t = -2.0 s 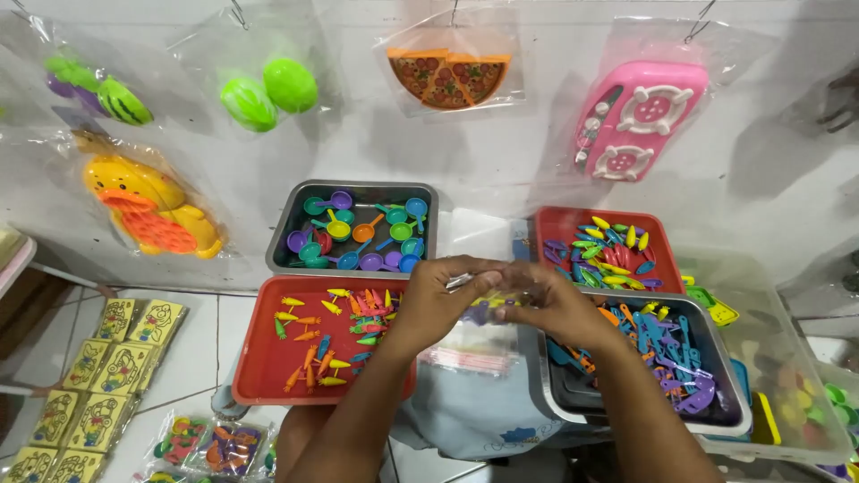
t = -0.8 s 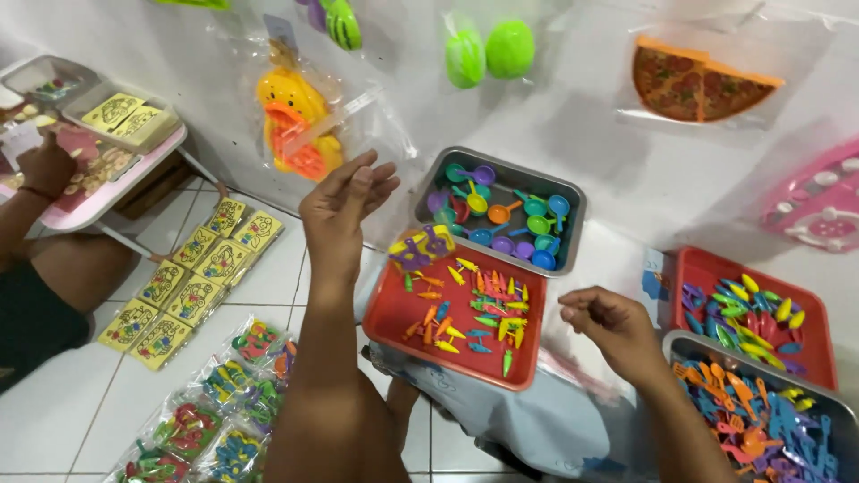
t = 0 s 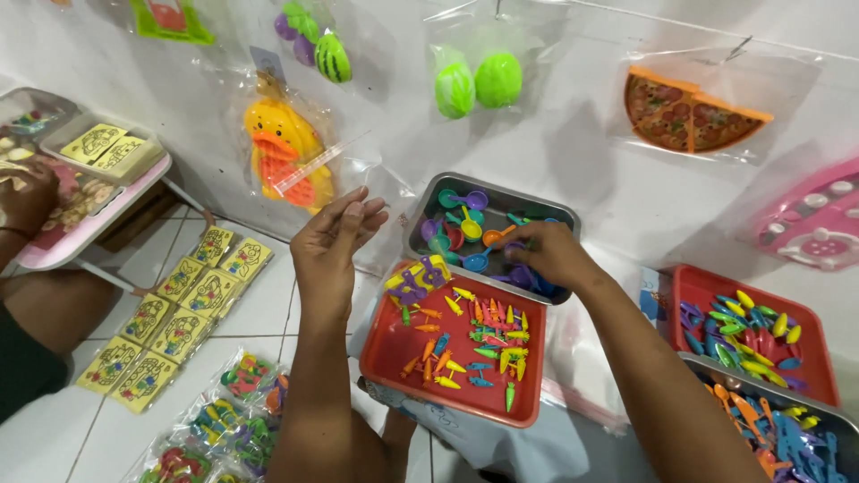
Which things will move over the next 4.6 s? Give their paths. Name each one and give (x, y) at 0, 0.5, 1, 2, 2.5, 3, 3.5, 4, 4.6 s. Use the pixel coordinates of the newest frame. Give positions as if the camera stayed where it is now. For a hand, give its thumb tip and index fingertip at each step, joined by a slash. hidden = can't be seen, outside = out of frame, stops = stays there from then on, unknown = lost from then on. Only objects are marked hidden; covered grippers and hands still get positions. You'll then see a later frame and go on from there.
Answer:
clear plastic bag with yellow and purple toy set: (383, 225) (401, 224) (642, 358) (706, 376) (699, 396) (695, 398) (685, 397) (669, 385) (652, 360)
purple toy frying pan: (523, 272) (550, 234) (785, 368) (775, 352) (735, 383) (699, 389) (705, 398) (695, 388) (648, 343)
left hand: (355, 208)/(361, 188) (390, 204)/(397, 188) (658, 308)/(676, 292) (704, 373)/(707, 356) (710, 395)/(717, 371) (708, 409)/(724, 379) (703, 398)/(713, 380) (700, 382)/(691, 375) (668, 314)/(682, 302)
right hand: (507, 258)/(501, 246) (545, 237)/(549, 223) (785, 358)/(795, 346) (815, 380)/(817, 332) (798, 410)/(800, 383) (739, 421)/(761, 390) (719, 382)/(727, 350) (709, 376)/(691, 339) (636, 369)/(637, 368)

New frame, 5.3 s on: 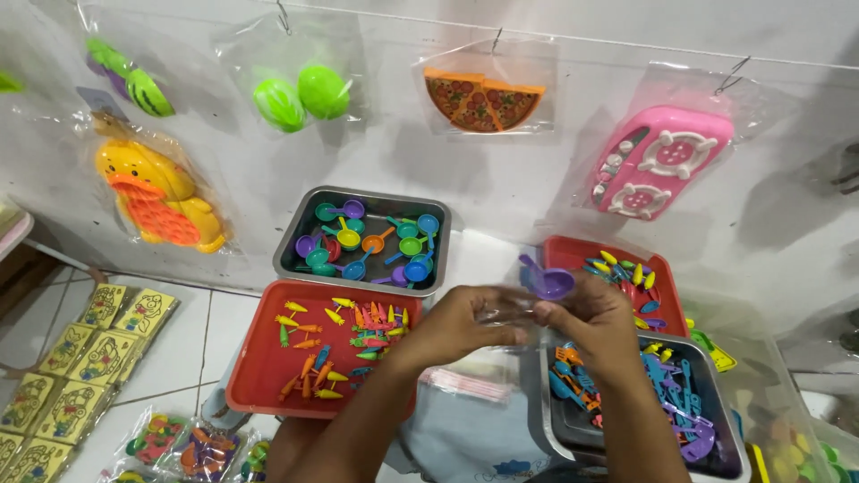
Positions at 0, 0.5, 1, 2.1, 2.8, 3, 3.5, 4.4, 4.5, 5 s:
clear plastic bag with yellow and purple toy set: (517, 311) (542, 330) (547, 327) (564, 294) (572, 299) (563, 317) (552, 299) (507, 295) (495, 290) (487, 292)
purple toy frying pan: (552, 282) (564, 286) (564, 307) (550, 312) (545, 314) (535, 318) (530, 321) (488, 312) stops
left hand: (524, 341)/(531, 300) (538, 340)/(550, 331) (540, 345)/(551, 336) (537, 345)/(544, 333) (537, 366)/(542, 331) (536, 365)/(542, 329) (532, 356)/(537, 316) (492, 297)/(503, 289) (491, 295)/(500, 285) (463, 265)/(467, 253)
right hand: (539, 310)/(546, 285) (583, 283)/(576, 267) (599, 277)/(587, 276) (561, 296)/(560, 284) (549, 316)/(565, 310) (540, 326)/(551, 313) (548, 313)/(545, 302) (508, 315)/(520, 280) (501, 331)/(514, 274) (508, 335)/(505, 318)

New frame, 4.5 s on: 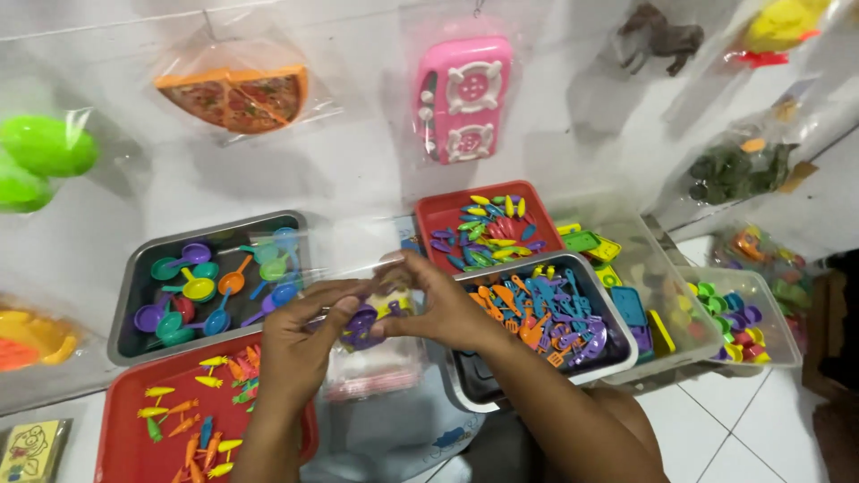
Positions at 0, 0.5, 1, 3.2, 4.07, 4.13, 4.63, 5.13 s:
clear plastic bag with yellow and purple toy set: (360, 298) (355, 301) (346, 305) hidden hidden hidden (392, 301) (404, 301)
purple toy frying pan: (358, 322) (364, 326) (327, 327) hidden hidden hidden hidden hidden
yellow toy pot: hidden hidden hidden hidden (585, 231) (542, 235) (477, 267) (452, 293)
left hand: (354, 306)/(362, 291) (315, 286)/(324, 269) (297, 298)/(307, 284) unknown
right hand: (380, 335)/(376, 273) (391, 335)/(386, 318) (464, 300)/(444, 284) (724, 315)/(727, 308) (581, 249)/(585, 213) (541, 253)/(542, 215) (472, 266)/(465, 246) (447, 306)/(443, 276)

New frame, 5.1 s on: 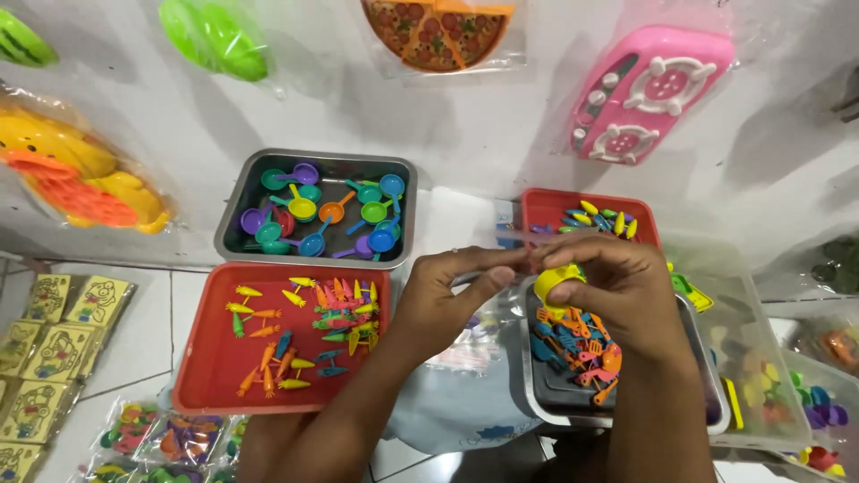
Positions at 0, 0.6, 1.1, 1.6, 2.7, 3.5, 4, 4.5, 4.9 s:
clear plastic bag with yellow and purple toy set: (507, 279) (518, 280) (514, 281) (494, 273) (496, 279) (482, 265) (494, 272) (500, 279) (528, 279)
purple toy frying pan: hidden hidden hidden hidden hidden (473, 297) (467, 317) (463, 319) (474, 306)
yellow toy pot: (558, 286) (621, 281) (582, 262) (535, 251) (525, 278) (541, 235) (543, 245) (522, 267) (564, 259)
left hand: (506, 275)/(522, 255) (512, 283)/(514, 268) (515, 290)/(518, 270) (501, 273)/(507, 256) (516, 303)/(518, 256) (503, 314)/(496, 244) (500, 298)/(505, 284) (499, 299)/(504, 287) (501, 315)/(508, 303)
right hand: (549, 297)/(552, 266) (618, 271)/(643, 265) (588, 260)/(616, 268) (542, 261)/(563, 239) (536, 290)/(540, 266) (521, 258)/(538, 218) (560, 231)/(551, 219) (531, 250)/(529, 239) (586, 226)/(587, 231)

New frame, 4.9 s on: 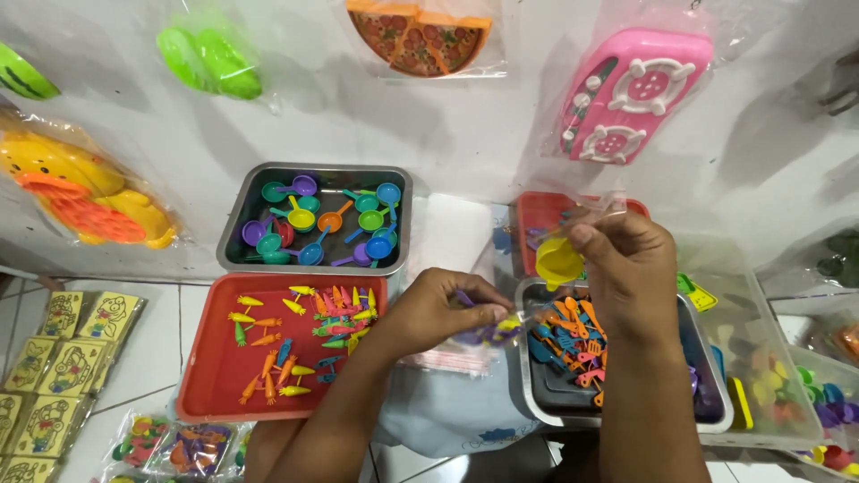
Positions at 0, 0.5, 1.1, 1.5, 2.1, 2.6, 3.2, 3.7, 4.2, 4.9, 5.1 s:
clear plastic bag with yellow and purple toy set: (523, 282) (521, 278) (527, 250) (513, 243) (509, 240) (504, 238) (509, 234) (505, 224) (479, 219) (138, 220) (130, 224)
purple toy frying pan: (472, 311) (470, 297) (469, 299) (462, 290) (464, 284) (465, 280) (469, 277) (471, 278) (451, 277) (142, 252) (136, 259)
yellow toy pot: (558, 260) (544, 261) (539, 262) (518, 256) (517, 261) (514, 271) (511, 282) (510, 278) (489, 273) (170, 225) (168, 230)
left hand: (498, 319)/(506, 306) (493, 307)/(498, 294) (492, 301)/(502, 289) (489, 289)/(498, 277) (485, 286)/(493, 268) (487, 279)/(497, 261) (485, 278)/(495, 259) (496, 308)/(496, 252) (477, 299)/(478, 263) (171, 243)/(163, 227) (163, 247)/(163, 235)
right hand: (579, 227)/(579, 232) (570, 227)/(566, 222) (582, 219)/(555, 198) (545, 237)/(536, 219) (510, 272)/(512, 242) (511, 266)/(517, 250) (519, 253)/(519, 241) (513, 259)/(515, 243) (524, 248)/(517, 211) (527, 285)/(523, 266) (444, 315)/(436, 298)

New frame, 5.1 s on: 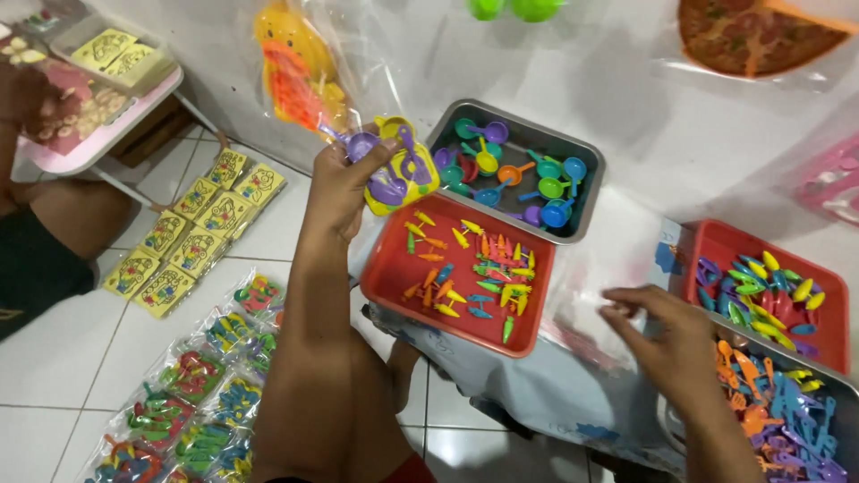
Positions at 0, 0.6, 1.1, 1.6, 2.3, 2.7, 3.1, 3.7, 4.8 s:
clear plastic bag with yellow and purple toy set: (369, 114) (384, 120) (399, 120) (404, 125) (407, 128) (413, 130) (417, 127) (421, 135) (446, 130)
purple toy frying pan: (360, 148) (367, 153) (390, 157) (391, 160) (393, 158) (398, 161) (397, 162) (399, 161) (417, 169)
yellow toy pot: (395, 131) (406, 139) (429, 145) (428, 146) (430, 146) (433, 149) (433, 150) (436, 151) (454, 160)
left hand: (389, 146)/(383, 135) (404, 156)/(395, 140) (425, 165)/(417, 140) (422, 166)/(419, 138) (425, 166)/(418, 137) (427, 170)/(423, 142) (428, 175)/(426, 144) (433, 173)/(428, 142) (447, 184)/(448, 151)
right hand: (604, 315)/(603, 296) (536, 252)/(521, 238) (517, 259)/(506, 247) (485, 282)/(480, 268) (453, 279)/(451, 262) (444, 287)/(433, 264) (440, 292)/(433, 268) (449, 312)/(441, 293) (458, 307)/(457, 296)

